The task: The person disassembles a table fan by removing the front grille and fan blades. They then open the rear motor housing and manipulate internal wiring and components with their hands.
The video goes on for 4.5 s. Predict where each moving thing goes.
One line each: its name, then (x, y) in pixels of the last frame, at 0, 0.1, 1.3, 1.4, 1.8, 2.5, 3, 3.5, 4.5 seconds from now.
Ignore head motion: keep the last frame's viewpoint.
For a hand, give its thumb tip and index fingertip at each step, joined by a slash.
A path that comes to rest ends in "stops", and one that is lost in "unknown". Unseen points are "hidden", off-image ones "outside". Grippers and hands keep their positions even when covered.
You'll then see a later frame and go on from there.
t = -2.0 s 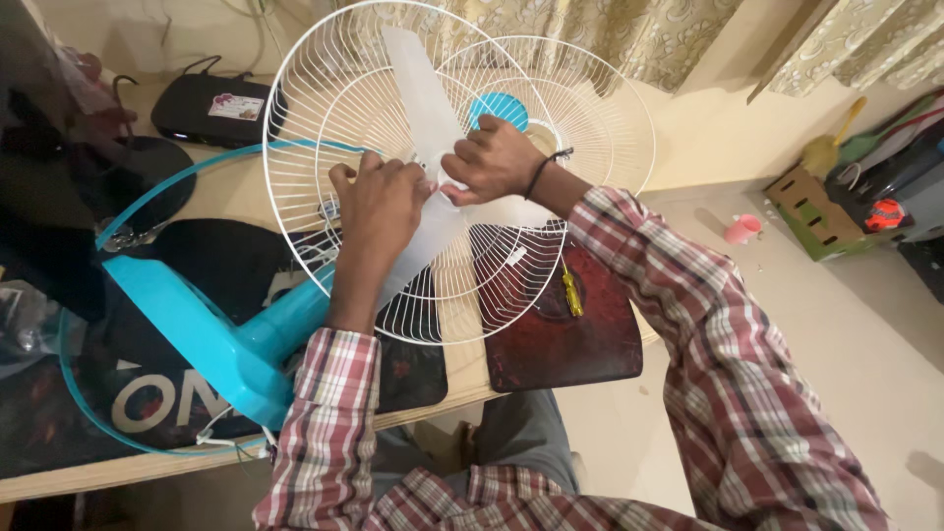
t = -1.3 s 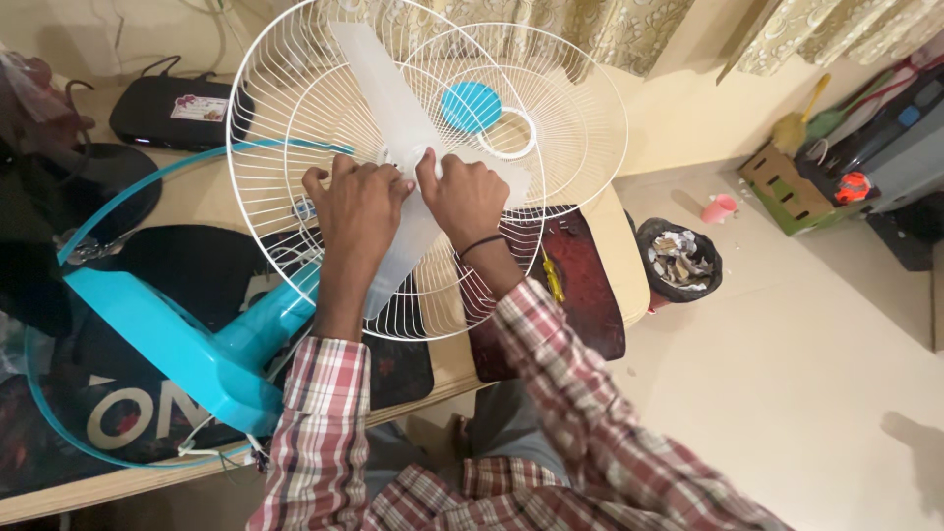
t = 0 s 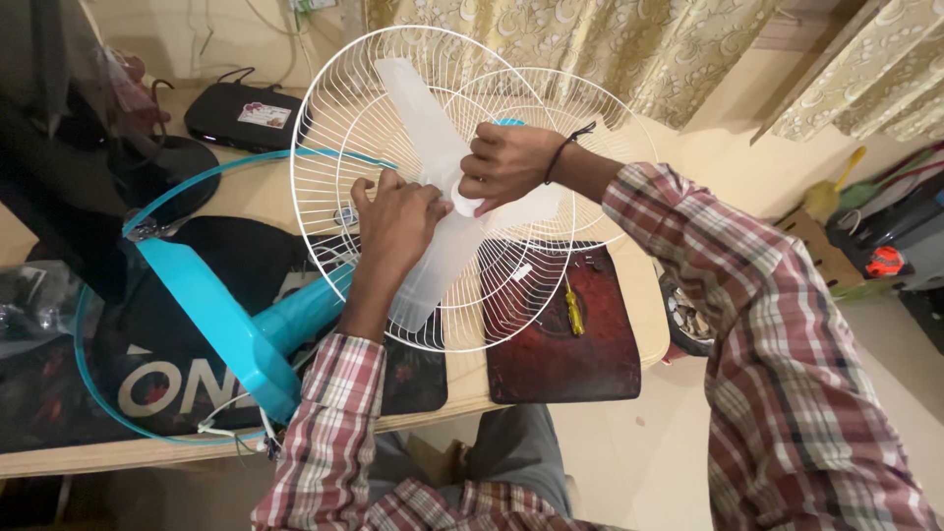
right hand: (478, 213)/(487, 176) (472, 216)/(493, 177) (510, 202)/(466, 208) (495, 212)/(450, 216) (483, 200)/(457, 175) (482, 185)/(487, 194) (499, 211)/(462, 185) (474, 209)/(467, 175) (483, 218)/(443, 206)

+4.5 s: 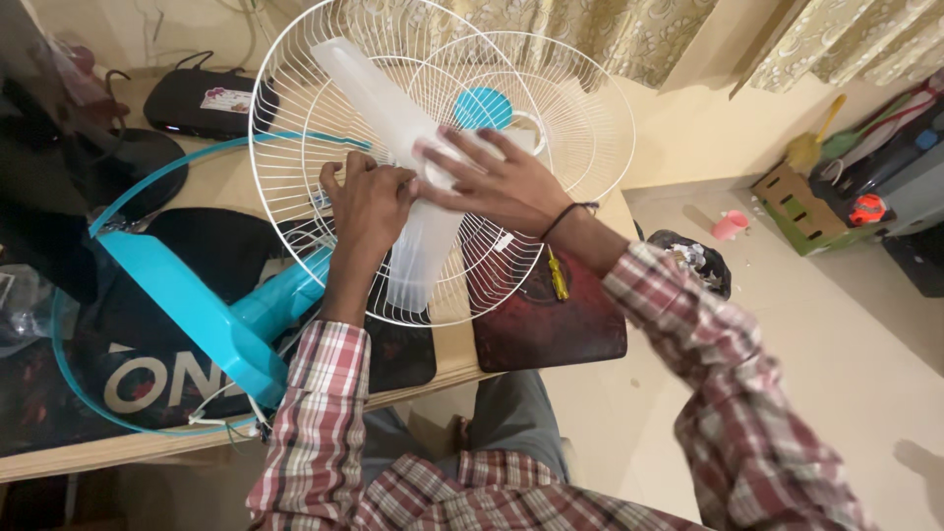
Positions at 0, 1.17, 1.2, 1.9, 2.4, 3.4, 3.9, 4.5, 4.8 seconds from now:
right hand: (454, 190)/(410, 179) (439, 155)/(460, 172) (440, 154)/(460, 172) (480, 196)/(424, 201) (456, 182)/(428, 152) (482, 164)/(503, 140) (502, 198)/(483, 173) (485, 174)/(441, 164) (471, 179)/(437, 163)

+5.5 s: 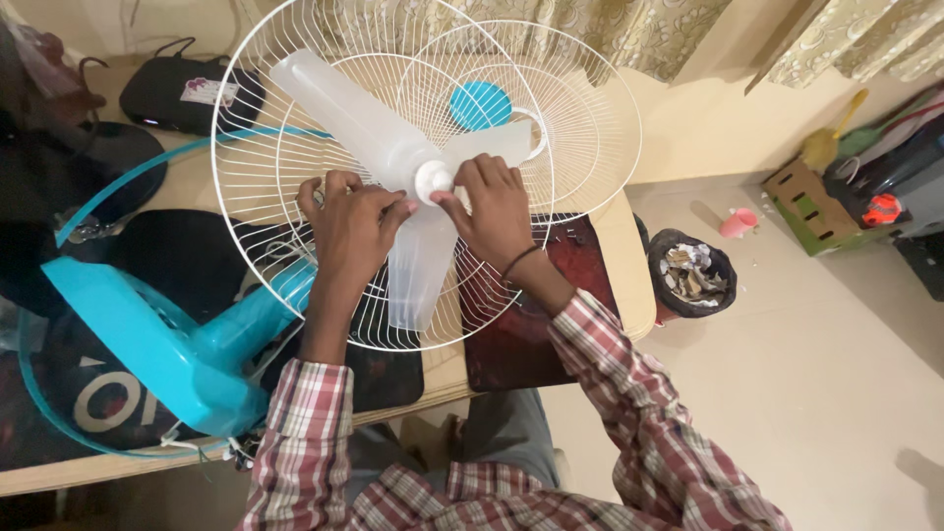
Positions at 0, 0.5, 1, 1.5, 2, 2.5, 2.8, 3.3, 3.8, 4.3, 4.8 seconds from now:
white round blade cap: (434, 181) (432, 185) (430, 182) (430, 182) (433, 185) (434, 184) (432, 182) (434, 183) (429, 184) (504, 193) (619, 240)
right hand: (432, 196)/(459, 182) (488, 193)/(454, 186) (461, 203)/(421, 190) (421, 184)/(450, 179) (460, 164)/(479, 204) (478, 229)/(458, 213) (464, 211)/(430, 189) (436, 199)/(443, 174) (429, 173)/(453, 185) (495, 199)/(514, 178) (614, 253)/(630, 246)

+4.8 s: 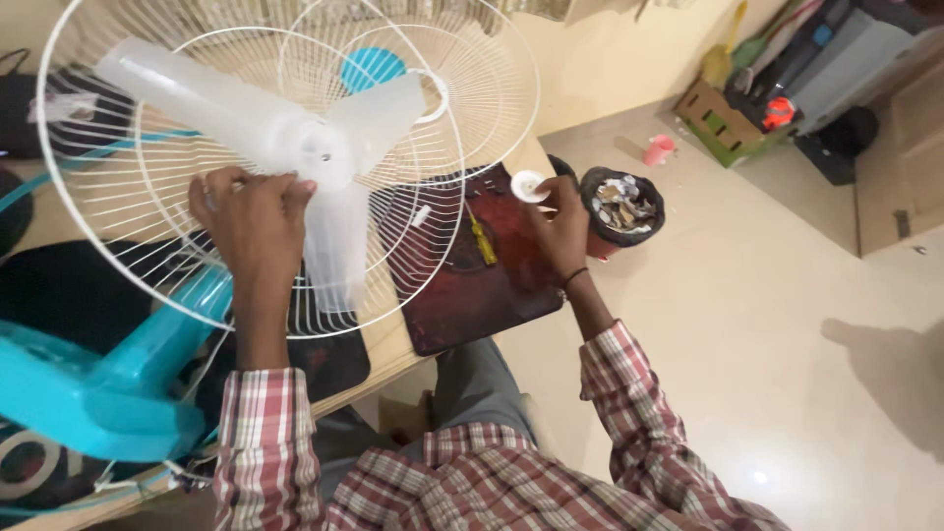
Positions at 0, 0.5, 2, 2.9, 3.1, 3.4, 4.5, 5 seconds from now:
white round blade cap: (528, 186) (505, 209) (499, 216) stops
translucent three-blade fan propeller: (320, 153) (320, 153) (319, 149) (330, 146) (363, 145) (437, 128) (513, 78) (484, 84)
teal table fan body with white rear grille: (224, 277) (227, 267) (205, 274) (216, 280) (219, 276) (224, 265) (256, 249) (245, 252)
left hand: (315, 186)/(295, 185) (312, 188)/(294, 188) (299, 253)/(278, 232) (203, 277)/(115, 239) (207, 272)/(127, 237) (216, 268)/(143, 242) (288, 268)/(260, 261) (286, 276)/(262, 266)
right hand: (528, 200)/(541, 190) (509, 220)/(512, 213) (282, 205)/(285, 86) (295, 197)/(301, 82) (329, 186)/(340, 66) (403, 182)/(456, 48) (521, 103)/(523, 72) (501, 102)/(488, 81)

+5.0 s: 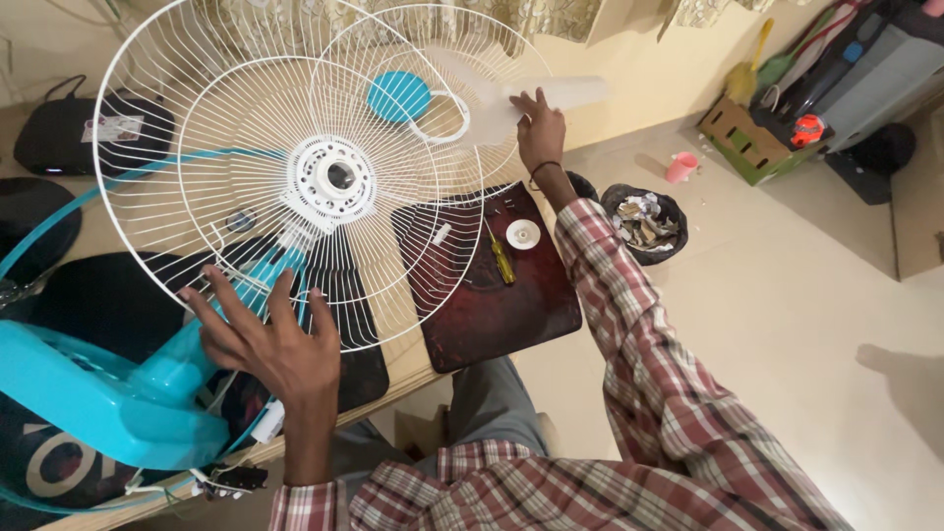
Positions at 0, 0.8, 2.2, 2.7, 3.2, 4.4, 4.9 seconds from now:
translucent three-blade fan propeller: (509, 103) (502, 97) (477, 117) stops
teal table fan body with white rear grille: (271, 268) (274, 265) (232, 284) (242, 283) (240, 284) (223, 322) (223, 322)
left hand: (310, 293)/(288, 283) (309, 296)/(286, 284) (276, 327)/(182, 329) (277, 313)/(204, 280) (282, 314)/(208, 280) (286, 393)/(221, 371) (167, 448)/(22, 489)
right hand: (525, 121)/(512, 100) (523, 103)/(511, 105) (327, 175)/(325, 168) (312, 163)/(323, 159) (309, 163)/(319, 156) (395, 269)/(405, 271) (438, 280)/(479, 239)

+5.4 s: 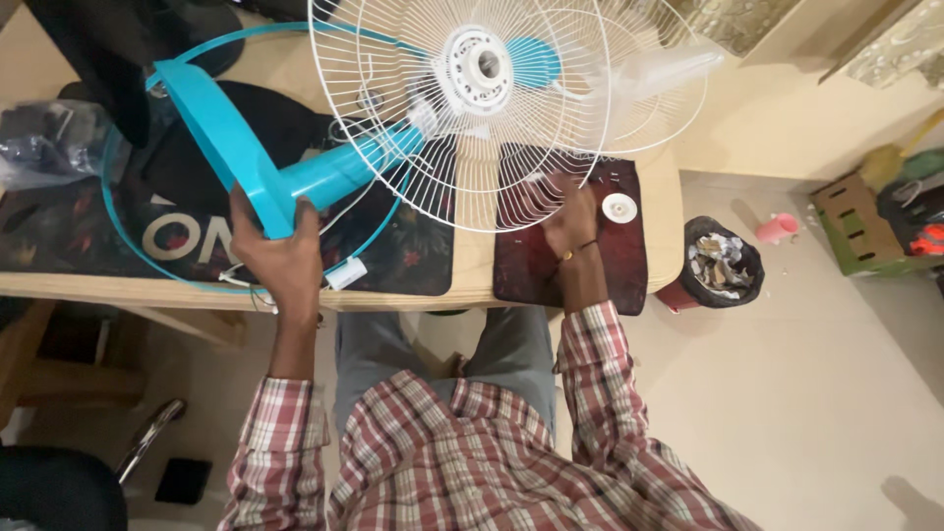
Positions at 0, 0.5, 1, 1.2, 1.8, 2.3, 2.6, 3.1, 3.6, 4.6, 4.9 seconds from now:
teal table fan body with white rear grille: (391, 145) (402, 132) (395, 126) (394, 132) stops
left hand: (305, 199)/(258, 167) (301, 178)/(266, 160) (283, 163)/(251, 146) (283, 169)/(250, 152) (310, 200)/(210, 194) (420, 234)/(379, 206) (404, 216)/(359, 181) (481, 217)/(478, 189) (378, 70)/(295, 5) (356, 96)/(314, 78) (491, 213)/(489, 204)
right hand: (558, 175)/(559, 171) (560, 172)/(571, 161) (573, 162)/(586, 155) (575, 162)/(587, 154) (571, 181)/(581, 167) (569, 185)/(578, 180) (584, 221)/(593, 205) (570, 262)/(568, 268) (572, 214)/(629, 184) (642, 231)/(698, 211) (635, 223)/(648, 214)

